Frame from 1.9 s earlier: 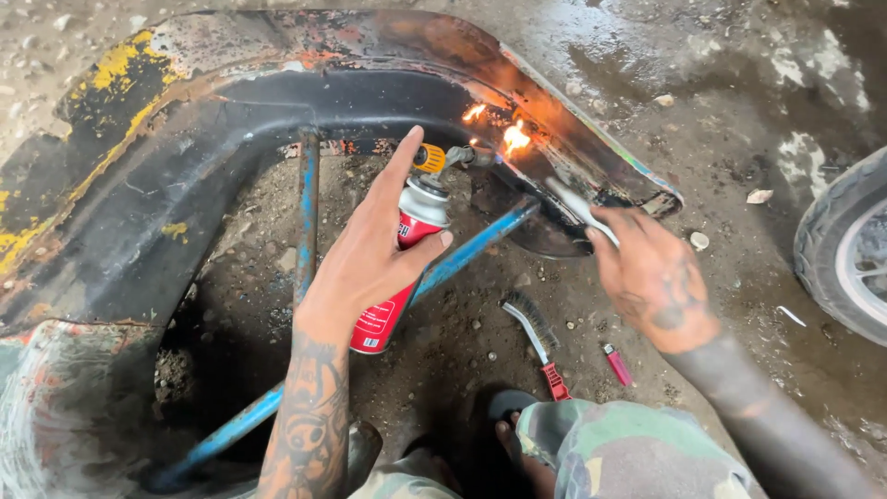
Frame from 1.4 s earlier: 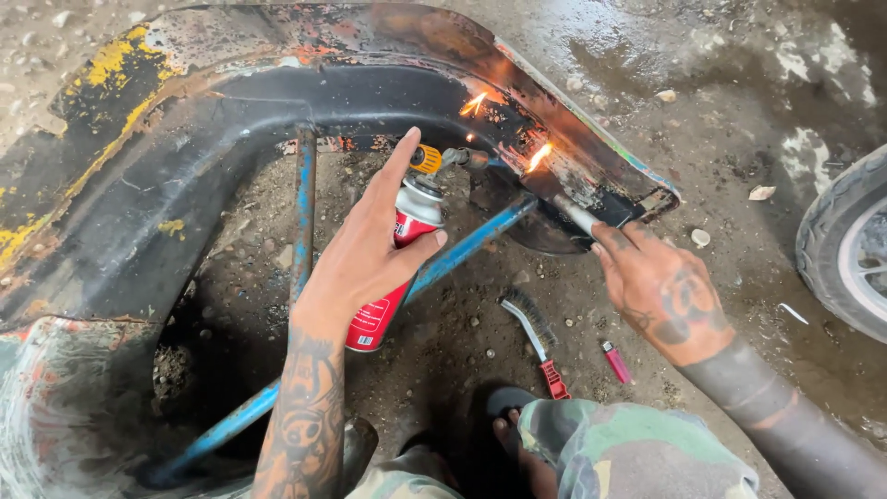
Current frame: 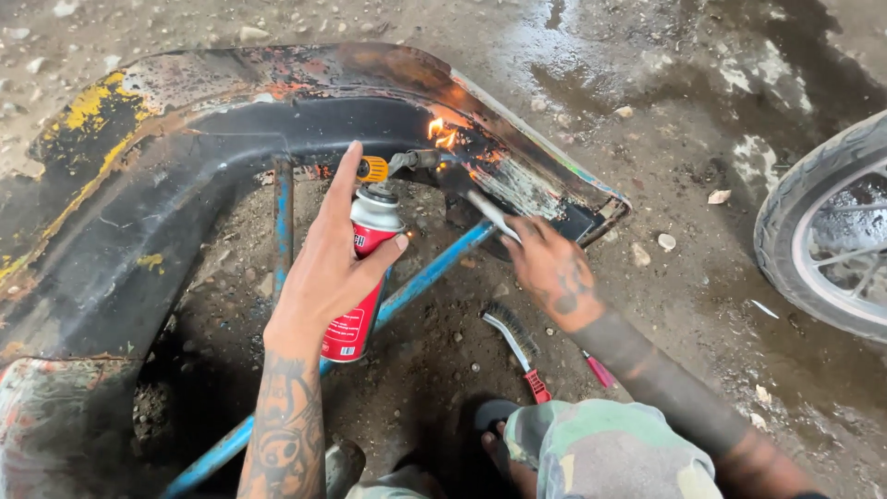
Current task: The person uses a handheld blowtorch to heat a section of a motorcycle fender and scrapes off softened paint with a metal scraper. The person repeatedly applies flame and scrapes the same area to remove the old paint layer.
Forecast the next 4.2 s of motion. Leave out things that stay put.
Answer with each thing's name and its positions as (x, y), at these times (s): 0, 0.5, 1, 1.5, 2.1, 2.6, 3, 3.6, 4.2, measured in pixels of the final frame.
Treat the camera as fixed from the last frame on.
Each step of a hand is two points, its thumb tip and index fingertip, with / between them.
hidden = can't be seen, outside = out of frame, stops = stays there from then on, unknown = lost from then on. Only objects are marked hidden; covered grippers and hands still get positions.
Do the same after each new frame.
red gas canister blowtorch: (367, 249) (390, 256) (382, 254) (377, 248) (371, 250) (379, 251) (375, 249) (380, 254) (389, 256)
metal scraper with silver handle: (485, 207) (554, 229) (522, 196) (497, 204) (513, 197) (549, 232) (513, 202) (543, 225) (531, 214)
left hand: (400, 241)/(357, 152) (419, 247)/(384, 162) (413, 243)/(373, 157) (409, 240)/(365, 153) (403, 240)/(356, 151) (408, 241)/(367, 153) (408, 240)/(361, 153) (410, 241)/(366, 151) (417, 248)/(385, 164)
right hand: (509, 245)/(510, 223) (578, 262)/(577, 240) (540, 224)/(539, 212) (516, 237)/(521, 221) (530, 217)/(530, 212) (571, 256)/(568, 239) (531, 222)/(527, 211) (553, 246)/(555, 220) (556, 241)/(549, 223)

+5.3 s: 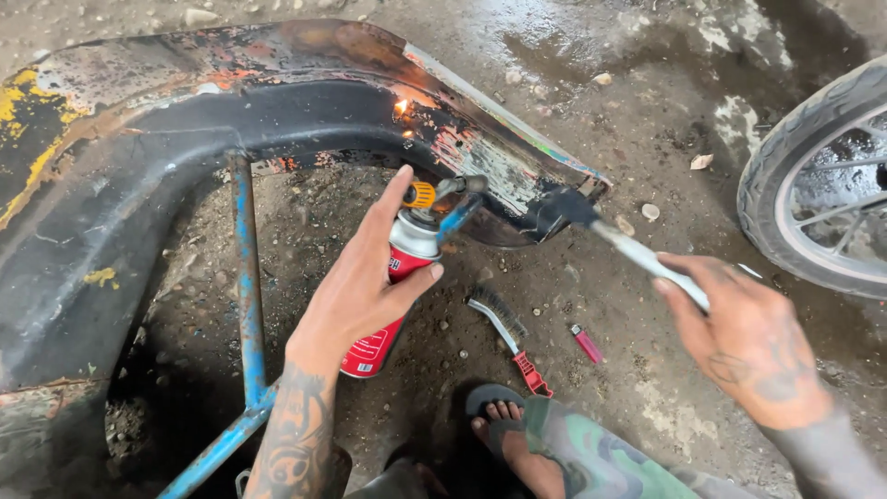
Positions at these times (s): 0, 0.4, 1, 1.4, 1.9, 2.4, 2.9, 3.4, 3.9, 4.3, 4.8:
red gas canister blowtorch: (405, 269) (439, 282) (450, 315) (473, 346) (511, 351) (516, 346) (524, 339) (525, 339) (513, 336) (507, 338) (498, 337)
metal scraper with silver handle: (624, 245) (646, 272) (682, 279) (662, 289) (621, 278) (641, 277) (634, 267) (624, 257) (618, 250) (611, 253) (592, 272)
left hand: (434, 266)/(403, 172) (466, 283)/(447, 195) (478, 319)/(451, 229) (503, 348)/(474, 243) (534, 351)/(487, 259) (538, 346)/(480, 263) (546, 341)/(484, 263) (547, 344)/(480, 268) (536, 345)/(465, 274) (529, 348)/(460, 277) (520, 357)/(446, 287)
right hand: (660, 291)/(656, 262) (694, 321)/(689, 285) (725, 334)/(725, 298) (701, 342)/(698, 299) (645, 320)/(646, 286) (674, 311)/(663, 294) (666, 297)/(659, 280) (652, 295)/(651, 274) (639, 289)/(642, 260) (635, 294)/(636, 265) (618, 317)/(618, 288)

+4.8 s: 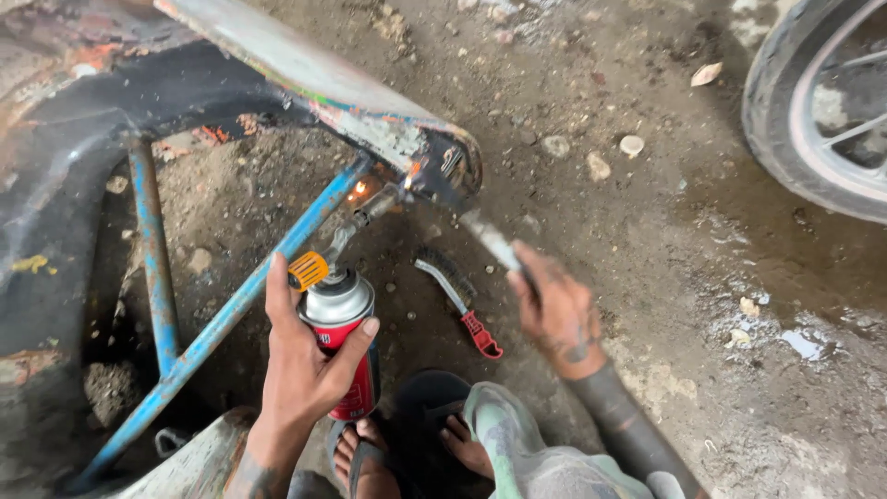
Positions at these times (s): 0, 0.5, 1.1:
metal scraper with silver handle: (484, 233) (490, 214) (496, 213)
right hand: (511, 282)/(516, 248) (516, 258)/(517, 231) (525, 262)/(529, 225)

